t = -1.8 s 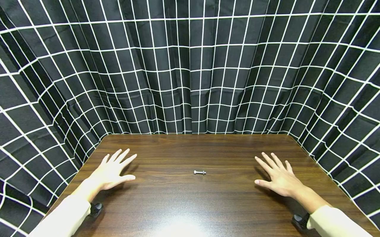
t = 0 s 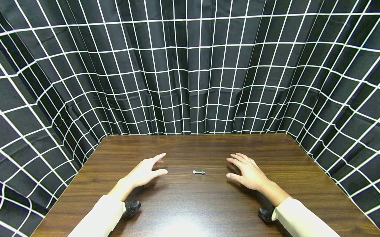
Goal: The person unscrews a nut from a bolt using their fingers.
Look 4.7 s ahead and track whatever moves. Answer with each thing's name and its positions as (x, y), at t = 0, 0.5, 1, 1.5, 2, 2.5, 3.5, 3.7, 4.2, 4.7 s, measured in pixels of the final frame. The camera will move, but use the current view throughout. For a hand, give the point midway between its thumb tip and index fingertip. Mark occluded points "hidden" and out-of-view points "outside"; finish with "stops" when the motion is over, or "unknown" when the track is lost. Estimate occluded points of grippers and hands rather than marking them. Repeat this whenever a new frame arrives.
silver hex bolt: (198, 172) (198, 172) (198, 172) (198, 172) (198, 172) (199, 172) (198, 173) (197, 171) (199, 164) (198, 162)
small silver nut: (203, 172) (203, 172) (203, 172) (203, 172) (203, 172) (203, 172) (202, 173) (201, 172) (204, 165) (203, 162)
left hand: (170, 162) (178, 165) (184, 169) (190, 169) (196, 169) (200, 172) (198, 174) (198, 171) (199, 164) (198, 161)
right hand: (231, 167) (224, 168) (219, 167) (214, 169) (208, 170) (206, 171) (206, 173) (205, 172) (207, 165) (206, 164)

